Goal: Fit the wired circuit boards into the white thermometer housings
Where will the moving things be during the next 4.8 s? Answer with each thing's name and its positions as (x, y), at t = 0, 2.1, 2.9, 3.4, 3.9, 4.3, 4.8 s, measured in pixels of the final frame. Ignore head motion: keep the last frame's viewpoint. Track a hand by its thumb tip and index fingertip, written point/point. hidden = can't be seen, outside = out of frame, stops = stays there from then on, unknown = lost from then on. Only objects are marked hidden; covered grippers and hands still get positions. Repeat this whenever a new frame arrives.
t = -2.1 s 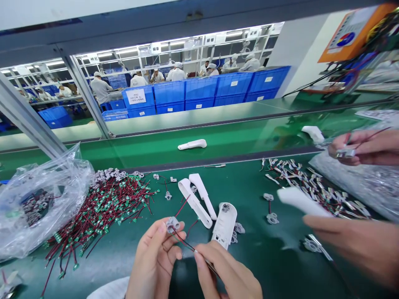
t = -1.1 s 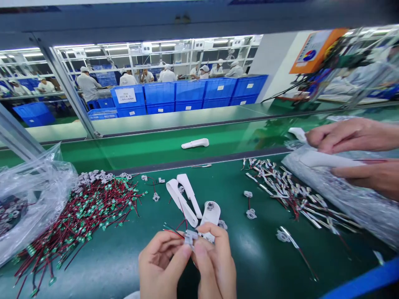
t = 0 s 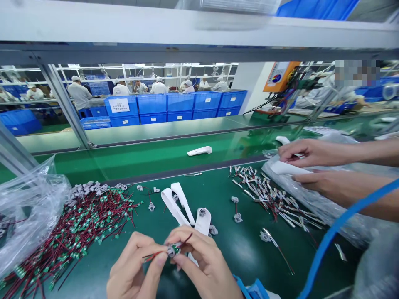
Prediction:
grey bracket with wired circuit board: (173, 250) (110, 218) (94, 258) (124, 260) (136, 270) (139, 289) (116, 284)
metal sensor with white-sleeved wires: (153, 256) (116, 214) (103, 254) (113, 264) (119, 272) (121, 292) (109, 284)
white thermometer housing: (199, 151) (149, 190) (144, 255) (127, 245) (127, 245) (127, 245) (138, 253)
left hand: (165, 248)/(171, 251) (105, 224)/(96, 222) (83, 256)/(90, 249) (116, 264)/(123, 258) (135, 278)/(135, 268) (133, 288)/(140, 277) (115, 289)/(111, 283)
right hand: (173, 253)/(164, 246) (151, 213)/(151, 211) (148, 266)/(138, 265) (130, 263)/(121, 262) (132, 279)/(139, 281) (138, 286)/(141, 281) (138, 254)/(140, 256)

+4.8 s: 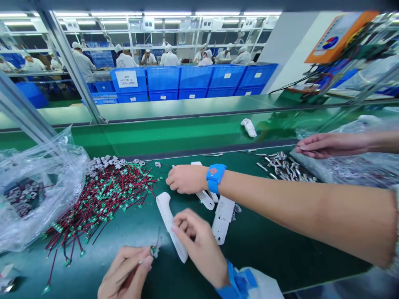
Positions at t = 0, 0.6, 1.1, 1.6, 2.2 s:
grey bracket with wired circuit board: (154, 251) (144, 232) (156, 226) (162, 226) (165, 219)
metal sensor with white-sleeved wires: (149, 251) (133, 242) hidden hidden hidden
white thermometer housing: (172, 226) (166, 258) (168, 259) (172, 255) (171, 259)
left hand: (154, 255)/(149, 249) (140, 239)/(136, 234) (156, 235)/(161, 233) (149, 237)/(161, 231) (156, 233)/(165, 223)
right hand: (170, 227)/(170, 228) (164, 233)/(159, 209) (165, 233)/(162, 209) (166, 233)/(163, 208) (165, 243)/(162, 210)

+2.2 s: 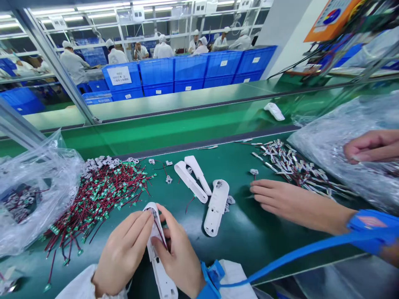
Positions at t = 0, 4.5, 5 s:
white thermometer housing: (160, 253) (215, 127) (215, 127)
grey bracket with wired circuit board: hidden (133, 240) (153, 247)
left hand: (145, 230)/(155, 219) (138, 219)/(138, 220) unknown

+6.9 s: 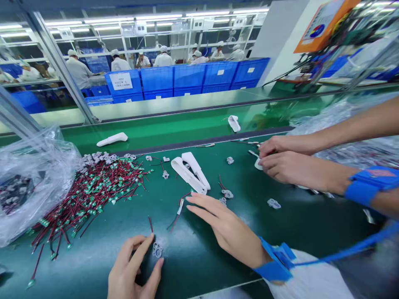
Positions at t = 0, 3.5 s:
grey bracket with wired circuit board: (157, 250) (198, 234)
metal sensor with white-sleeved wires: (180, 208) (209, 242)
left hand: (158, 258)/(155, 239) (206, 238)/(195, 236)
right hand: (208, 215)/(183, 207) (216, 246)/(209, 228)

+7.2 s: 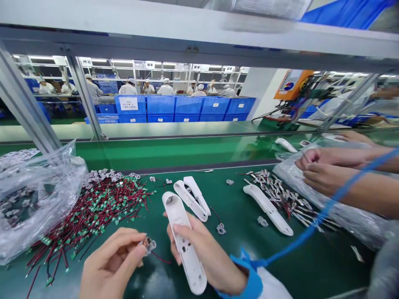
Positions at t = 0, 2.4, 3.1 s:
grey bracket with wired circuit board: (149, 245) (173, 245) (178, 259)
white thermometer housing: (185, 243) (177, 270) (179, 265)
left hand: (147, 246)/(148, 243) (168, 252)/(174, 243) (172, 266)/(179, 266)
right hand: (174, 219)/(172, 222) outside/(152, 269) (173, 250)/(158, 245)

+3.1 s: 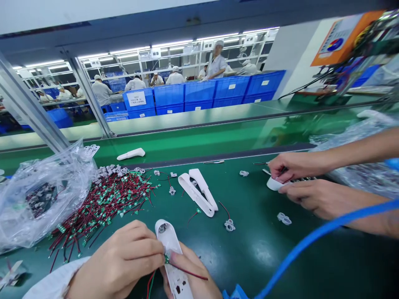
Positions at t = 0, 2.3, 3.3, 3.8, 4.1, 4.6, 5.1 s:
grey bracket with wired circuit board: (167, 257) (154, 233) (151, 244) (158, 254) (156, 256) (167, 251) (166, 244)
white thermometer housing: (175, 262) (165, 259) (169, 285) outside outside outside (162, 278)
left hand: (158, 265)/(169, 265) (154, 228)/(159, 231) (147, 242)/(155, 234) (159, 255)/(169, 242) (156, 260)/(164, 236) (170, 276)/(162, 234) (154, 262)/(167, 248)
right hand: (168, 246)/(157, 239) (164, 254)/(159, 231) (162, 261)/(161, 246) (169, 254)/(158, 253) (166, 255)/(158, 256) (173, 246)/(166, 251) (174, 241)/(169, 247)

